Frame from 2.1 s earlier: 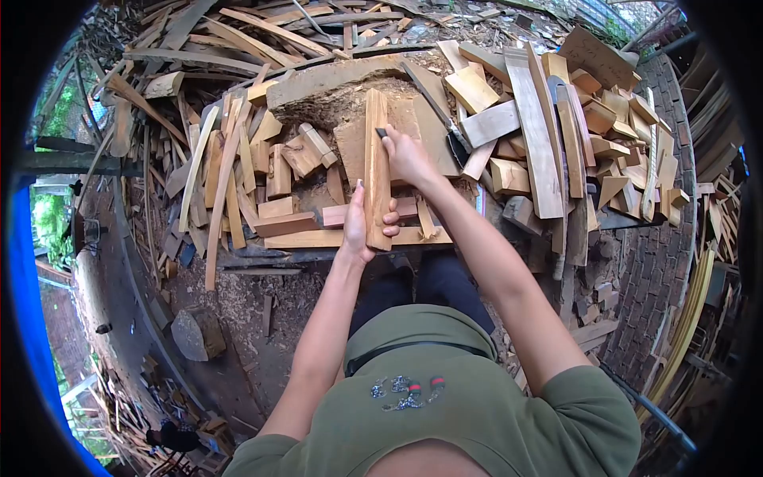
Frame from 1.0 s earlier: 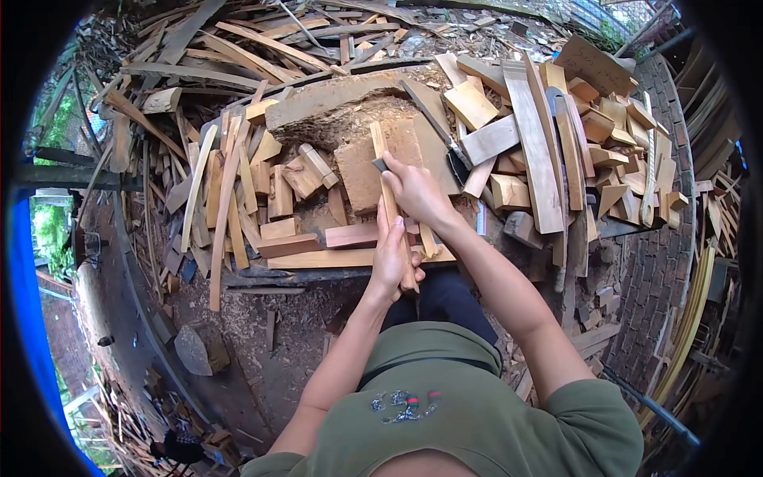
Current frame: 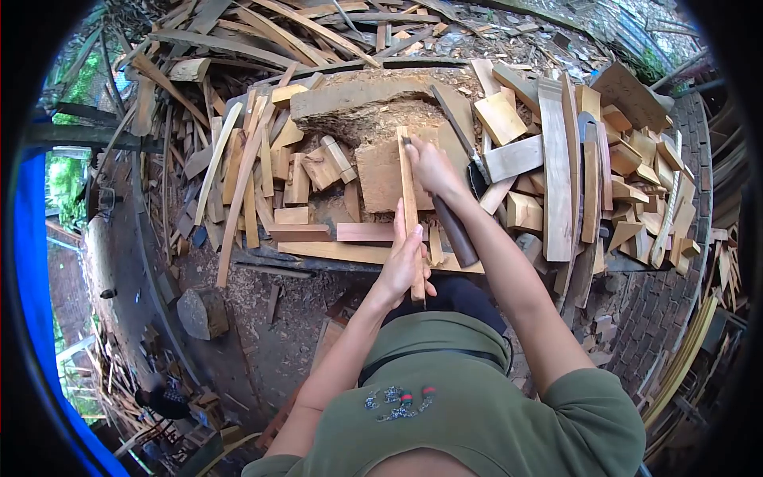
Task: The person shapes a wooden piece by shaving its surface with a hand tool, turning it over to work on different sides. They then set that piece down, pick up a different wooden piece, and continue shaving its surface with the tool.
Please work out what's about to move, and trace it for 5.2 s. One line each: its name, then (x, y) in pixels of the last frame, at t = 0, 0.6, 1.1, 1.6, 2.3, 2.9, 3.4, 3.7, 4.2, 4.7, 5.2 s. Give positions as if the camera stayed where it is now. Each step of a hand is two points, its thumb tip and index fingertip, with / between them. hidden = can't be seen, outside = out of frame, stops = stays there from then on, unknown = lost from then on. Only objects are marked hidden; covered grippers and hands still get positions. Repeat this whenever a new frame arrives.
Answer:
long light-brown wooden slat: (409, 207) (414, 205) (411, 203) (420, 205) (379, 167) (393, 159) stops
carving knife with long dark wooden handle: (439, 200) (452, 229) (447, 209) (451, 228) (501, 226) (467, 274) (457, 273) (449, 275) (449, 271) (446, 252) (449, 277)
left hand: (419, 228)/(400, 205) (426, 224)/(404, 199) (424, 218)/(403, 195) (430, 218)/(405, 192) (327, 184)/(386, 178) (388, 180)/(400, 181) (390, 186)/(394, 174) (390, 189)/(400, 183) (390, 189)/(400, 185) (393, 193)/(405, 193) (392, 195)/(403, 194)
right hand: (409, 146)/(411, 147) (419, 168)/(420, 163) (414, 149)/(411, 154) (424, 162)/(419, 161) (478, 172)/(465, 158) (462, 220)/(455, 236) (432, 247)/(431, 222) (423, 240)/(423, 213) (422, 228)/(421, 202) (420, 203)/(420, 183) (425, 236)/(420, 207)

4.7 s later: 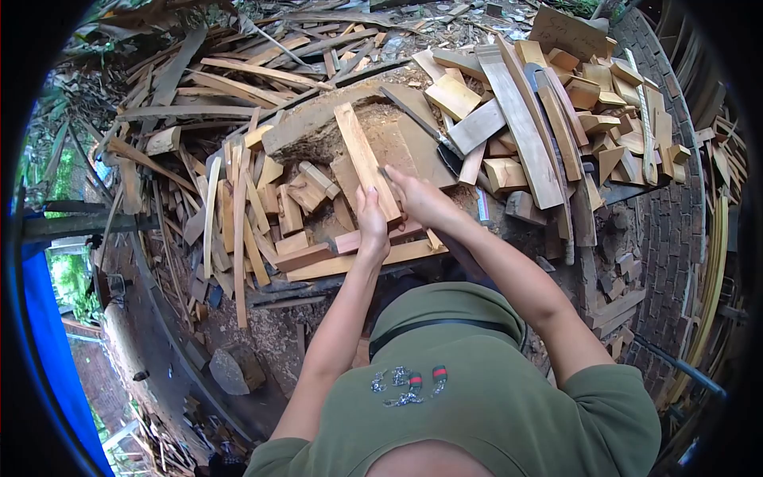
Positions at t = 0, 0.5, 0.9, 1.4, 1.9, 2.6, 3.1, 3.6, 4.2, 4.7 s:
carving knife with long dark wooden handle: (435, 224) (443, 243) (437, 236) (423, 208) (424, 220) (413, 198) (430, 225) (456, 250) (451, 243) (439, 228)
right hand: (396, 186)/(391, 170) (407, 212)/(396, 189) (401, 206)/(394, 185) (389, 184)/(383, 165) (391, 196)/(384, 172) (383, 179)/(378, 156) (402, 207)/(392, 176) (425, 233)/(415, 198) (421, 226)/(410, 193) (410, 217)/(398, 185)

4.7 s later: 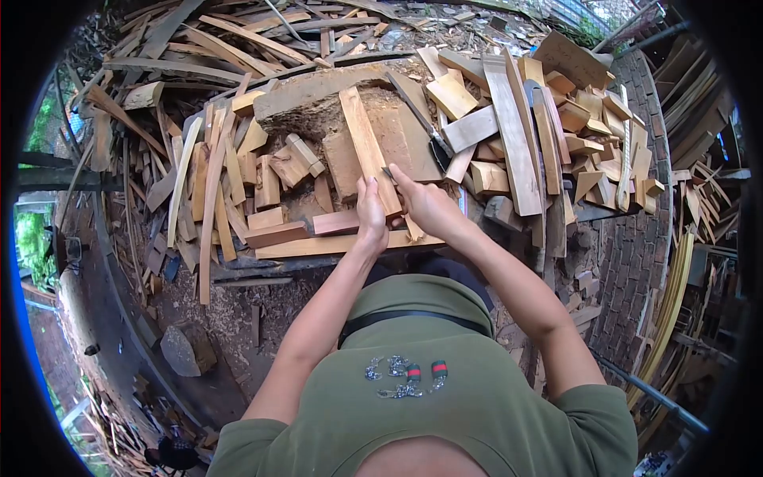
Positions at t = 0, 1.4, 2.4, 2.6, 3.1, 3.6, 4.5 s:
carving knife with long dark wooden handle: (434, 218) (431, 203) (430, 221) (419, 197) (413, 190) (428, 213) (422, 204)
right hand: (408, 203)/(399, 170) (402, 181)/(397, 155) (406, 211)/(397, 169) (393, 177)/(391, 153) (389, 175)/(387, 147) (404, 188)/(398, 157) (396, 194)/(388, 150)

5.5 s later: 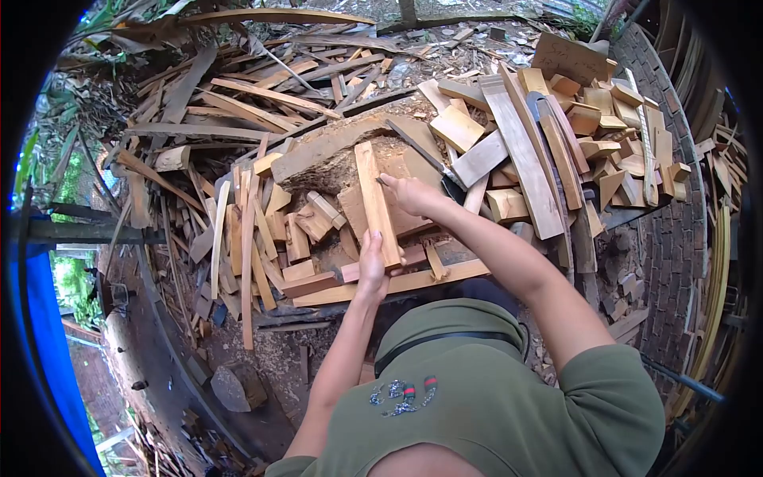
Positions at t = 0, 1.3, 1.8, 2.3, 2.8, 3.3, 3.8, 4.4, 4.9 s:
long light-brown wooden slat: (376, 203) (298, 213) (370, 219) (363, 221) (362, 220) (347, 240) (323, 224) (351, 230) (366, 236)
carving knife with long dark wooden handle: (423, 207) (431, 251) (432, 249) (422, 264) (406, 230) (403, 209) (430, 215) (414, 249) (426, 266)
left hand: (374, 230)/(385, 230) (271, 212)/(292, 189) (351, 204)/(377, 207) (346, 210)/(371, 210) (344, 210)/(367, 210) (331, 235)/(356, 234) (278, 248)/(323, 220) (336, 216)/(347, 212) (350, 219)/(357, 212)
right hand: (393, 188)/(381, 172) (385, 216)/(394, 230) (390, 221)/(382, 200) (384, 238)/(370, 216) (372, 211)/(362, 197) (365, 181)/(362, 167) (390, 185)/(405, 196) (373, 229)/(371, 207) (390, 246)/(383, 232)

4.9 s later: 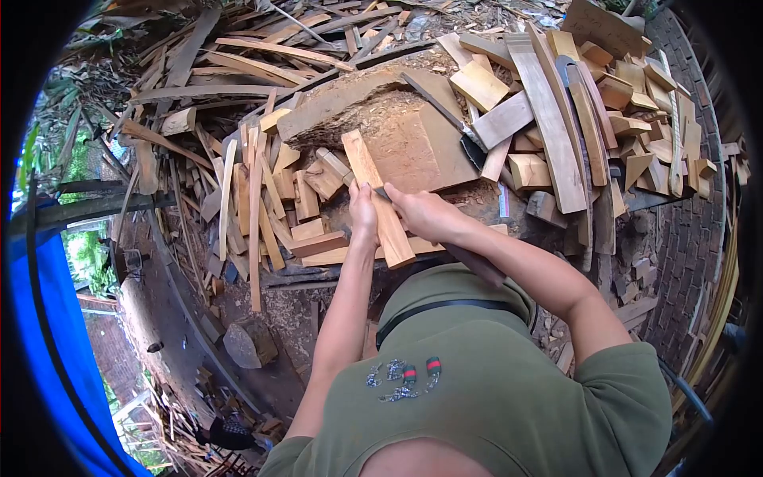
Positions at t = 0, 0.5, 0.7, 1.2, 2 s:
long light-brown wooden slat: (377, 198) (376, 196) (375, 197) (375, 194) (362, 194)
carving knife with long dark wooden handle: (439, 235) (431, 218) (439, 227) (419, 201) (402, 180)
right hand: (401, 211)/(395, 195) (388, 198)/(383, 181) (396, 200)/(395, 191) (383, 181)/(379, 166) (380, 170)/(364, 149)

